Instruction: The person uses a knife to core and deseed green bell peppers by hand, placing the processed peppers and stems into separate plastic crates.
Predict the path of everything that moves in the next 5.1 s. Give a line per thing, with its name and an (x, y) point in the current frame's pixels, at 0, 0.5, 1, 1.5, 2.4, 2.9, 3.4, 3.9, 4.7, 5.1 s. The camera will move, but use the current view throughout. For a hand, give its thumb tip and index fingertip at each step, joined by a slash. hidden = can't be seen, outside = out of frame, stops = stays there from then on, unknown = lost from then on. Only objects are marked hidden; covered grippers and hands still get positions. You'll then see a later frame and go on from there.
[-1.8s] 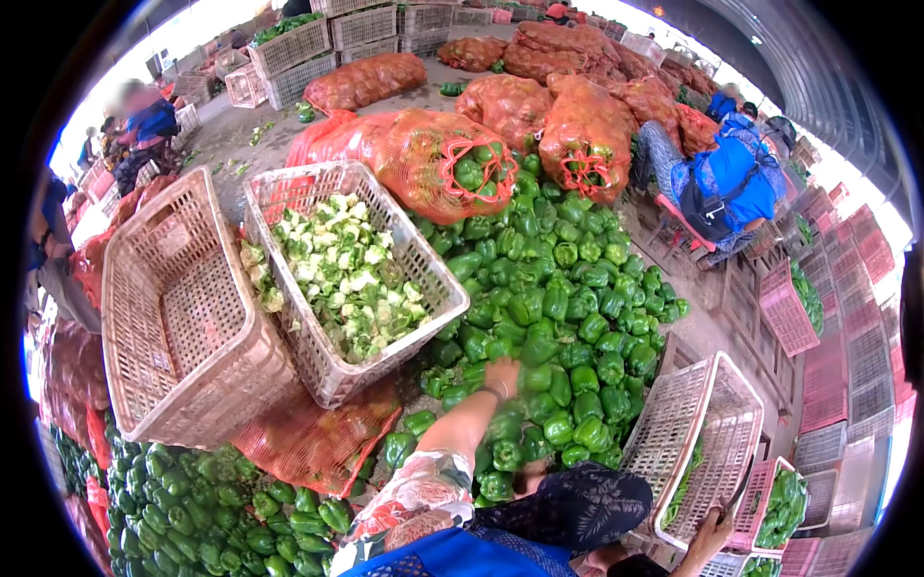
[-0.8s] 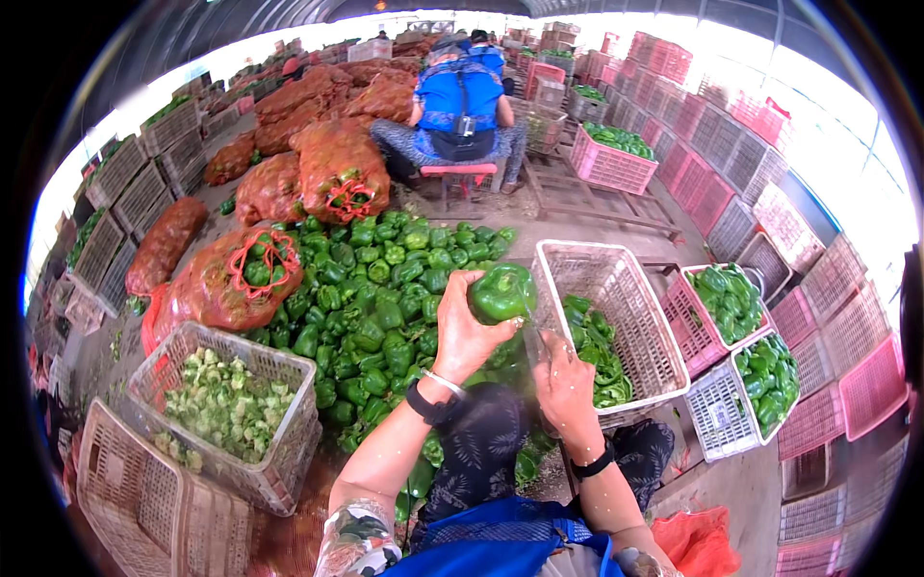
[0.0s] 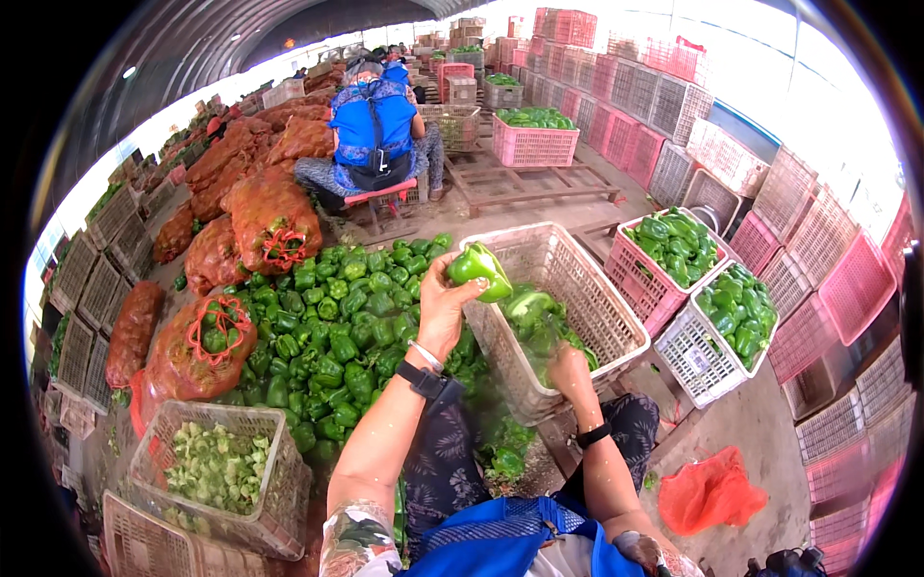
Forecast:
knife: (550, 339) (541, 287) hidden hidden hidden (627, 282) (520, 253) (326, 272) (440, 320) (499, 278)
green bell pepper: (479, 273) (526, 309) (532, 305) (501, 290) (481, 286) (556, 300) (515, 255) hidden hidden hidden
green bell pepper: hidden hidden hidden hidden hidden hidden hidden hidden (366, 345) (442, 316)
left hand: (489, 282)/(473, 256) (522, 316)/(518, 302) (528, 322)/(528, 309) (505, 292)/(499, 280) (482, 296)/(463, 281) (553, 297)/(534, 281) (385, 375)/(382, 367) (344, 396)/(328, 398) (365, 357)/(352, 341) (423, 318)/(420, 295)
right hand: (556, 355)/(558, 348) (528, 329)/(536, 294) (541, 311)/(546, 317) (429, 331)/(437, 334) (452, 312)/(460, 313) (595, 291)/(618, 295) (516, 257)/(514, 260) (332, 317)/(327, 306) (430, 353)/(433, 324) (473, 318)/(483, 288)

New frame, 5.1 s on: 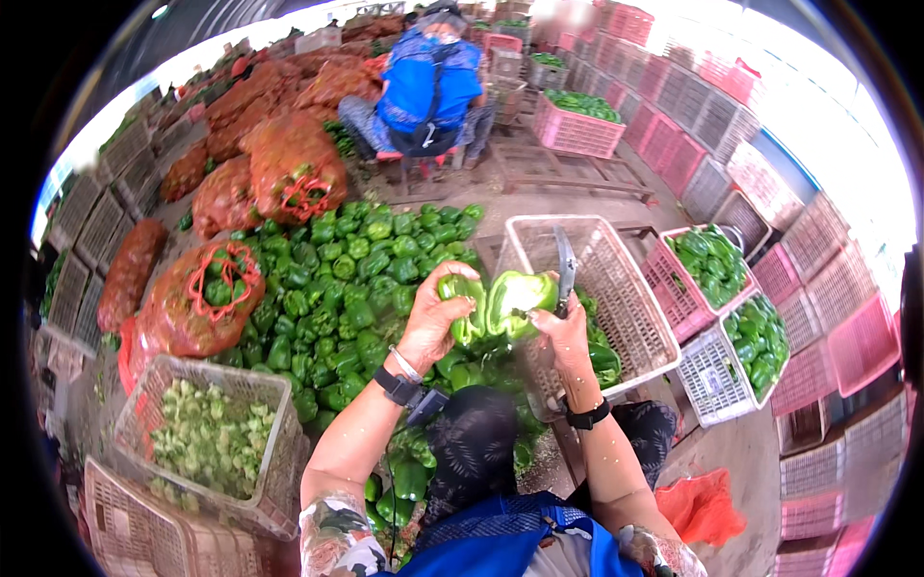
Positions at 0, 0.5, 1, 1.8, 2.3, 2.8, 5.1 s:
knife: (564, 274) (645, 301) (627, 296) (652, 299) (655, 298) (656, 307) (385, 247)
green bell pepper: (498, 304) (620, 288) (593, 321) (621, 317) (623, 304) (615, 311) hidden
left hand: (478, 305)/(477, 278) (608, 289)/(609, 272) (601, 313)/(603, 298) (633, 318)/(624, 295) (613, 300)/(614, 296) (602, 302)/(601, 295) (376, 325)/(373, 334)
right hand: (531, 312)/(543, 280) (625, 310)/(622, 298) (604, 328)/(612, 321) (607, 299)/(624, 285) (636, 312)/(633, 308) (611, 320)/(632, 310) (386, 322)/(368, 285)

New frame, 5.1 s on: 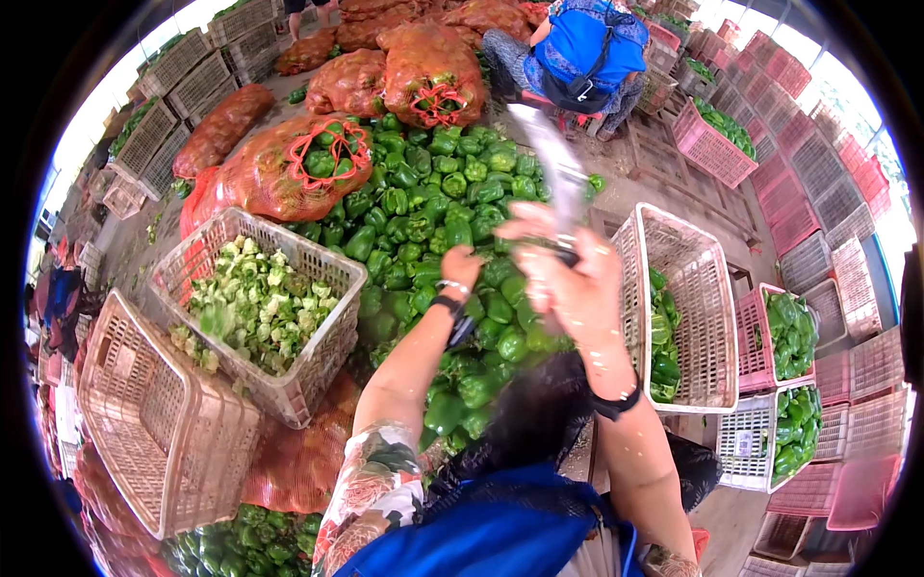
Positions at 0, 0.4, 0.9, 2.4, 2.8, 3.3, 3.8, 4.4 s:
knife: (560, 180) (739, 333) (630, 308) (715, 312) (707, 289) (735, 336) hidden hidden
green bell pepper: hidden hidden (562, 239) (681, 318) (682, 316) (695, 363) (669, 364) (683, 387)
left hand: (476, 253)/(469, 260) (477, 292)/(452, 275) (565, 262)/(546, 219) (694, 315)/(698, 295) (679, 333)/(692, 310) (702, 366)/(716, 351) (672, 358)/(680, 354) (691, 386)/(705, 375)
right hand: (531, 254)/(524, 210) (708, 337)/(716, 327) (626, 330)/(630, 307) (693, 334)/(713, 312) (667, 327)/(698, 310) (702, 376)/(725, 345) (668, 360)/(683, 362) (693, 390)/(697, 386)

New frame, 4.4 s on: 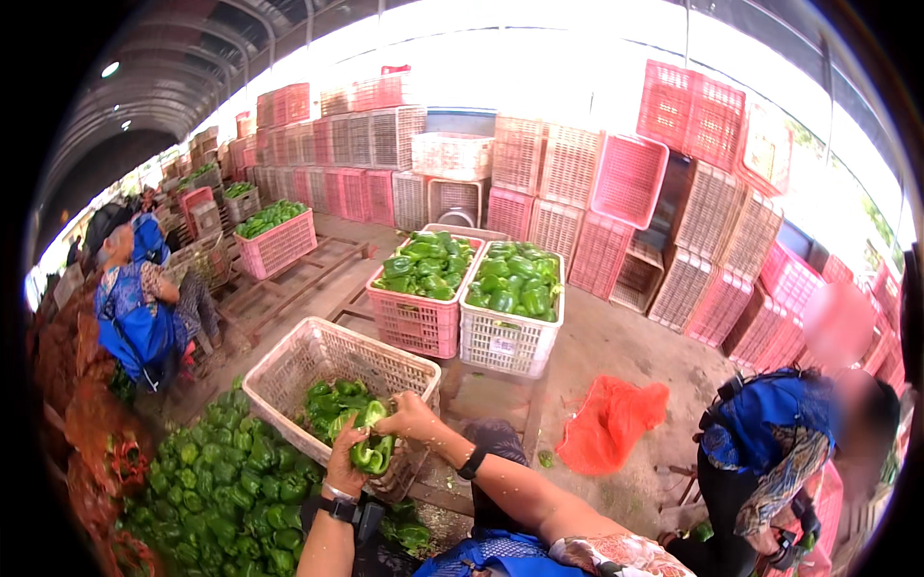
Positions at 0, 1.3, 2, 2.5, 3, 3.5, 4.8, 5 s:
knife: hidden hidden (346, 347) (390, 336) (506, 320) (530, 305) (338, 410) (363, 421)
green bell pepper: (370, 436) (376, 433) (347, 393) (387, 362) (480, 347) (496, 321) hidden hidden
left hand: (363, 433)/(367, 409) (355, 414)/(366, 408) (358, 388)/(361, 381) (331, 383)/(331, 380) (276, 446)/(271, 436) (334, 548)/(317, 522) (323, 526)/(319, 503) (325, 528)/(323, 512)
right hand: (377, 426)/(382, 416) (372, 413)/(388, 404) (356, 381)/(360, 366) (372, 367)/(376, 351) (484, 351)/(486, 339) (499, 332)/(502, 306) (343, 441)/(339, 426) (367, 456)/(361, 443)

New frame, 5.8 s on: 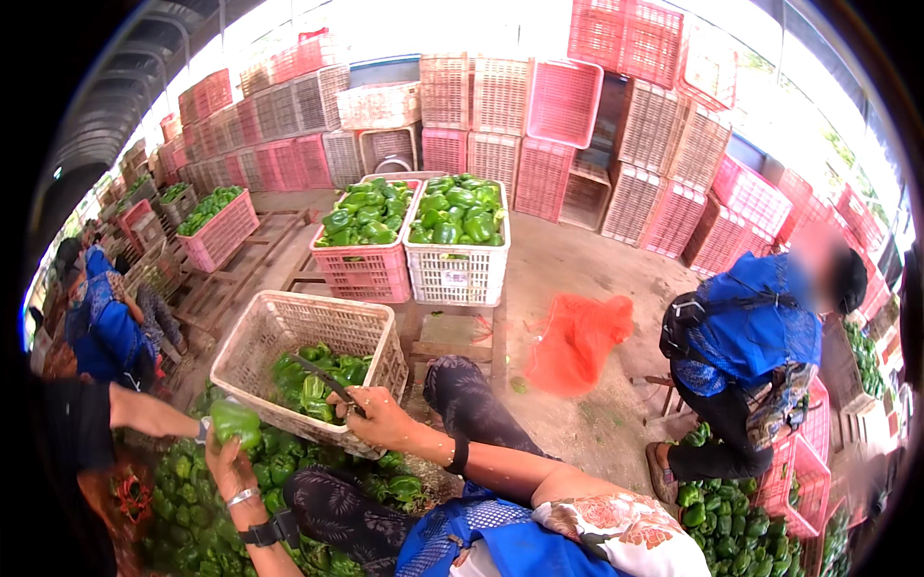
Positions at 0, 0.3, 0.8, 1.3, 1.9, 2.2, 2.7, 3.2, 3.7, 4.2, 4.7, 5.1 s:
knife: (326, 381) (342, 373) (325, 381) (312, 397) (313, 383) (304, 383) (337, 332) (424, 284) (501, 247) (558, 220) (406, 295) (392, 310)
green bell pepper: (234, 424) (251, 386) (278, 381) (280, 391) (282, 409) (307, 419) (305, 401) (291, 398) (355, 377) (341, 332) (392, 337) (370, 353)
left hand: (231, 441)/(218, 421) (246, 405)/(237, 384) (301, 391)/(258, 374) (295, 404)/(264, 392) (283, 423)/(263, 401) (306, 433)/(293, 407) (273, 431)/(272, 395) (269, 413)/(274, 392) (350, 378)/(353, 351) (327, 320)/(327, 307) (377, 329)/(386, 330) (364, 354)/(358, 355)
right hand: (352, 412)/(331, 396) (357, 401)/(335, 370) (356, 400)/(338, 380) (335, 411)/(321, 396) (323, 418)/(305, 383) (318, 424)/(298, 388) (336, 370)/(321, 363) (303, 377)/(302, 356) (365, 379)/(358, 349) (529, 220)/(525, 224) (396, 332)/(396, 330) (379, 359)/(381, 357)

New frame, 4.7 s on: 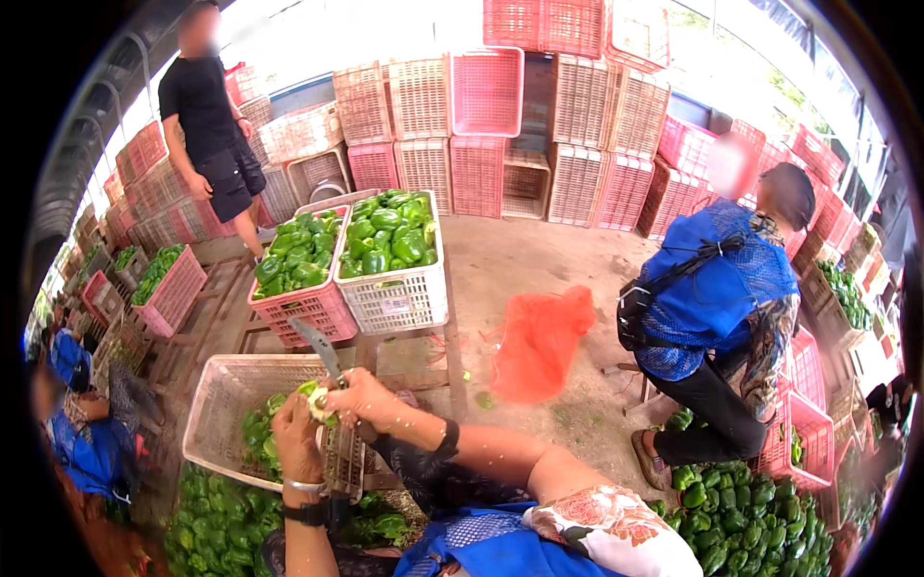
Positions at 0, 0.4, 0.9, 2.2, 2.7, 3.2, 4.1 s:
knife: (323, 353) (314, 371) (325, 356) hidden hidden (300, 356) (195, 576)
green bell pepper: (319, 401) (303, 421) (294, 410) (280, 427) (270, 426) (294, 395) (139, 549)
left hand: (301, 397)/(313, 393) (296, 424)/(292, 425) (276, 420)/(273, 409) (286, 436)/(276, 437) (282, 437)/(269, 429) (255, 406)/(240, 391) outside
right hand: (322, 396)/(323, 392) (311, 426)/(315, 422) (307, 400)/(305, 395) (289, 430)/(289, 399) (281, 433)/(272, 407) (294, 405)/(295, 386) (154, 558)/(153, 554)

